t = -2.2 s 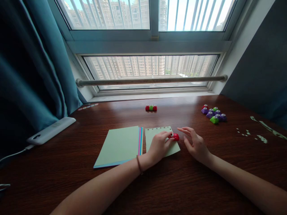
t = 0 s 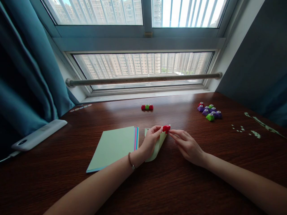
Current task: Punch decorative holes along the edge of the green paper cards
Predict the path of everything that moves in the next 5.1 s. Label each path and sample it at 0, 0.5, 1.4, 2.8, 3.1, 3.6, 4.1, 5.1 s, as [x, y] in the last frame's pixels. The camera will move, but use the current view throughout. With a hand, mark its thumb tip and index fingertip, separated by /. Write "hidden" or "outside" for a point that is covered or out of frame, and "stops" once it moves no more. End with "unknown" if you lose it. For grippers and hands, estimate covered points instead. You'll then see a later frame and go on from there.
red craft punch: [166, 128] [166, 131] [163, 128] [176, 141] [176, 141] [187, 132] [198, 121] [206, 119]
left hand: [164, 129]/[164, 128] [165, 130]/[166, 130] [163, 128]/[163, 126] [175, 142]/[174, 138] [174, 144]/[174, 137] [174, 148]/[169, 135] [176, 151]/[170, 134] [176, 153]/[169, 136]
right hand: [178, 143]/[168, 134] [177, 145]/[168, 136] [180, 144]/[172, 140] [230, 127]/[227, 126] [176, 147]/[173, 141] [186, 137]/[186, 129] [196, 124]/[196, 119] [157, 110]/[157, 106]

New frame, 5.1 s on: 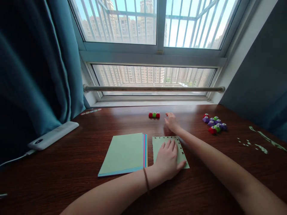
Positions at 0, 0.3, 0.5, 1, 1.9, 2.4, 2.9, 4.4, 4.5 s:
red craft punch: [158, 116] [157, 116] [163, 117] [190, 138] [187, 150] [188, 147] [186, 146] [184, 152] [185, 153]
right hand: [166, 118]/[165, 114] [156, 117]/[157, 112] [161, 119]/[162, 113] [196, 143]/[193, 130] [191, 155]/[185, 139] [190, 151]/[186, 137] [189, 151]/[187, 137] [189, 157]/[184, 141] [190, 152]/[187, 139]

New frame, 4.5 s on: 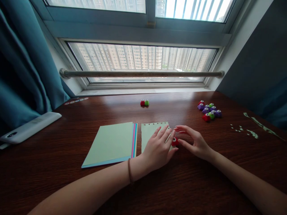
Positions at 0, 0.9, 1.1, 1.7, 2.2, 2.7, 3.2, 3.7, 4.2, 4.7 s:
red craft punch: [175, 142] [176, 142] [176, 142] [167, 131] [168, 131] [177, 139] [178, 142] [180, 141] [185, 135] [184, 132]
left hand: [177, 149]/[176, 132] [173, 149]/[176, 140] [178, 147]/[175, 143] [166, 128]/[168, 129] [167, 130]/[167, 129] [174, 141]/[172, 131] [174, 150]/[176, 136] [175, 151]/[177, 135] [176, 151]/[175, 135] [174, 149]/[175, 136]
right hand: [180, 141]/[177, 128] [183, 145]/[180, 148] [183, 144]/[174, 140] [181, 141]/[176, 138] [180, 144]/[171, 136] [178, 143]/[173, 135] [180, 146]/[176, 141] [181, 144]/[178, 141] [186, 138]/[183, 137] [189, 130]/[184, 128]

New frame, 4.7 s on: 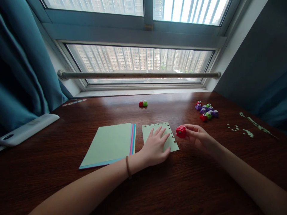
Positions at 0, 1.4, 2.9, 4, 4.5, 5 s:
red craft punch: [181, 132] [177, 142] [163, 135] [198, 119] stops
left hand: [171, 149]/[173, 136] [180, 148]/[174, 145] [161, 131]/[169, 134] [177, 156]/[181, 153] [177, 161]/[178, 149] [176, 156]/[168, 137]
right hand: [186, 130]/[181, 128] [184, 145]/[181, 145] [220, 121]/[223, 122] [195, 121]/[197, 116] [196, 119]/[200, 112] [150, 109]/[148, 102]

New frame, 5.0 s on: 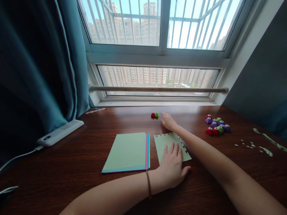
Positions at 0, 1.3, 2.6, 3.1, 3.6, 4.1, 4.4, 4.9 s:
green craft punch: [157, 115] [196, 147] [193, 150] [192, 152] [191, 154] [190, 153] [192, 154] [191, 155]
left hand: [192, 167]/[183, 148] [185, 155]/[182, 144] [187, 158]/[183, 145] [186, 158]/[183, 145] [187, 159]/[183, 145] [187, 159]/[184, 144] [192, 162]/[193, 148] [192, 163]/[193, 153]
right hand: [162, 120]/[161, 114] [198, 153]/[194, 145] [194, 155]/[191, 148] [194, 158]/[189, 150] [194, 157]/[190, 148] [193, 157]/[189, 148] [192, 149]/[190, 142] [188, 149]/[186, 140]

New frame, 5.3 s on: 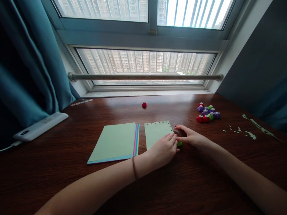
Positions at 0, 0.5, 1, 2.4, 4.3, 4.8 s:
green craft punch: [179, 143] [176, 143] [167, 131] [173, 138] [193, 111] [193, 111]
red craft punch: [144, 105] [144, 105] [144, 105] [144, 105] [141, 104] [159, 110]
left hand: [180, 151]/[179, 141] [176, 146]/[177, 141] [168, 132]/[165, 130] [173, 142]/[172, 136] unknown
right hand: [175, 138]/[174, 129] [178, 131]/[177, 127] [176, 145]/[176, 143] [226, 123]/[225, 125] [143, 107]/[142, 105] [159, 114]/[158, 111]

